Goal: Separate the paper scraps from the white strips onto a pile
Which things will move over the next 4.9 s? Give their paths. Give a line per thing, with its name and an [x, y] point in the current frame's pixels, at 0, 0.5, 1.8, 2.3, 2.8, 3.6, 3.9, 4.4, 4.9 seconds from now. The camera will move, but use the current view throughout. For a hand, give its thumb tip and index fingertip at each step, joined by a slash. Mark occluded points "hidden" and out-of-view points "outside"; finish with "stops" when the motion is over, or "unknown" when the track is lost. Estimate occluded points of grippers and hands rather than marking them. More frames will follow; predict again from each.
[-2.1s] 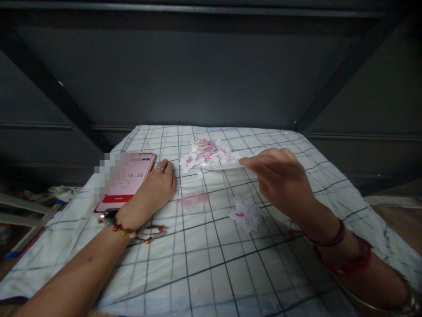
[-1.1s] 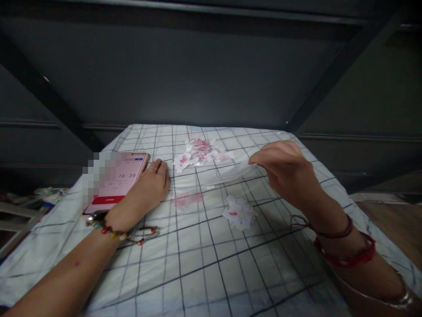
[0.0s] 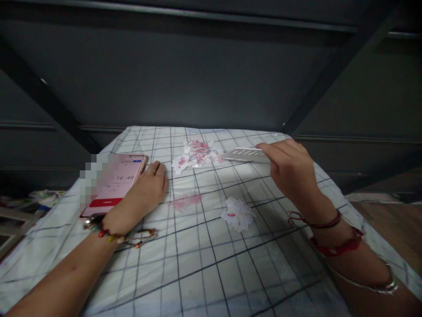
white slotted plastic strip: [247, 156] [213, 161] [212, 169] [212, 172] [221, 169] [239, 163] [234, 162] [253, 158] [243, 160]
right hand: [270, 154]/[254, 150] [242, 163]/[225, 162] [230, 170]/[220, 176] [234, 168]/[222, 177] [251, 161]/[233, 170] [273, 155]/[251, 158] [270, 159]/[248, 161] [283, 154]/[264, 153] [281, 159]/[259, 160]

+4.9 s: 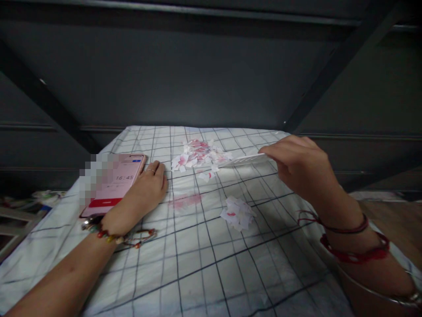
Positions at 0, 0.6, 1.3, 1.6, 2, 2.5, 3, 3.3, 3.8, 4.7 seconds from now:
white slotted plastic strip: [243, 159] [245, 158] [247, 167] [247, 175] [240, 170] [230, 168] [232, 161] [237, 157] [234, 165] [246, 177]
pink-marked white paper scrap: [208, 175] [208, 175] [208, 175] [208, 175] [208, 175] [207, 177] [209, 183] [210, 183] [210, 183] [224, 195]
right hand: [282, 158]/[259, 159] [286, 157]/[261, 158] [286, 159]/[266, 165] [284, 163]/[264, 171] [278, 163]/[258, 169] [268, 162]/[247, 167] [265, 158]/[248, 159] [267, 155]/[252, 156] [268, 158]/[251, 163] [275, 157]/[259, 167]

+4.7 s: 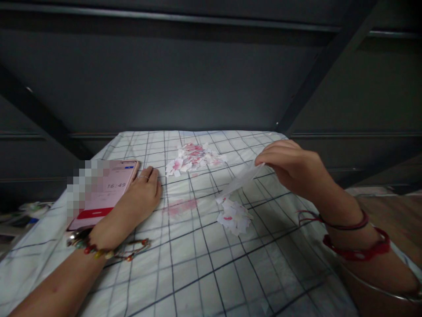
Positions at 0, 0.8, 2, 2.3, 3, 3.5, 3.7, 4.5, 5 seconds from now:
white slotted plastic strip: [241, 180] [215, 172] [239, 154] [233, 154] [251, 152] [248, 157] [243, 162] [239, 166] [232, 173]
right hand: [269, 158]/[254, 168] [251, 167]/[229, 168] [265, 155]/[247, 148] [263, 153]/[244, 148] [276, 150]/[258, 145] [275, 153]/[256, 150] [271, 155]/[251, 155] [270, 158]/[250, 158] [270, 161]/[247, 167]

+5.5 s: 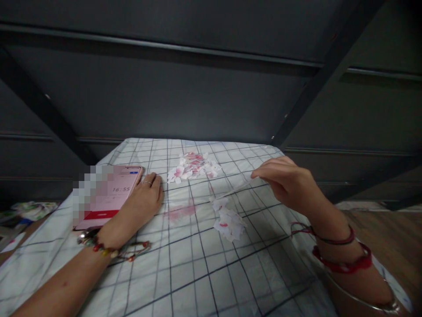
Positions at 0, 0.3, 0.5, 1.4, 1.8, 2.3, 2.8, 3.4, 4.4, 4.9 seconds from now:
white slotted plastic strip: [235, 187] [240, 190] [235, 187] [232, 182] [231, 178] [230, 182] [235, 188] [231, 173] [224, 175] [219, 176]
right hand: [269, 174]/[252, 180] [276, 174]/[257, 181] [272, 175]/[252, 179] [270, 177]/[249, 178] [268, 176]/[247, 176] [269, 179]/[246, 181] [271, 176]/[252, 180] [263, 174]/[244, 173] [260, 178]/[238, 174] [257, 178]/[235, 175]

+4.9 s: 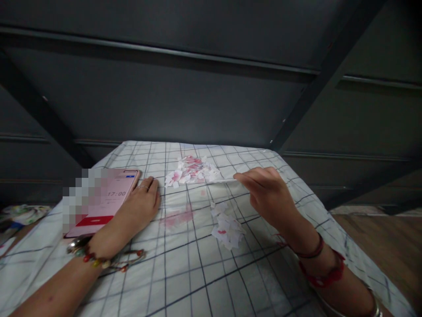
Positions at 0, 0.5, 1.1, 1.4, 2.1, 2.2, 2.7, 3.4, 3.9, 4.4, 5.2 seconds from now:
white slotted plastic strip: [218, 181] [219, 183] [221, 180] [216, 184] [212, 187] [211, 189] [202, 193] [198, 187] [200, 187] [204, 188] [211, 182]
right hand: [257, 184]/[234, 181] [256, 184]/[234, 185] [258, 184]/[236, 179] [254, 184]/[233, 184] [248, 185]/[228, 186] [247, 186]/[227, 188] [235, 189]/[217, 193] [227, 190]/[211, 193] [233, 189]/[215, 191] [240, 187]/[221, 189] [248, 184]/[226, 182]

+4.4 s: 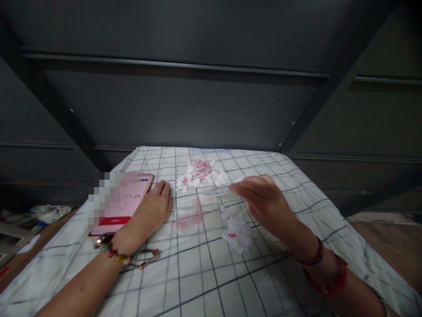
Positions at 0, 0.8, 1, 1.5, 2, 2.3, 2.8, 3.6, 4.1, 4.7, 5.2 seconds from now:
white slotted plastic strip: [214, 191] [221, 185] [219, 186] [217, 190] [213, 192] [208, 191] [210, 193] [212, 195] [213, 191] [209, 203] [223, 197]
right hand: [250, 190]/[231, 192] [258, 187]/[236, 185] [257, 188]/[236, 187] [253, 188]/[234, 192] [240, 191]/[226, 196] [235, 193]/[222, 195] [239, 194]/[223, 199] [241, 193]/[225, 198] [243, 194]/[225, 197] [240, 198]/[220, 202] [260, 196]/[239, 196]

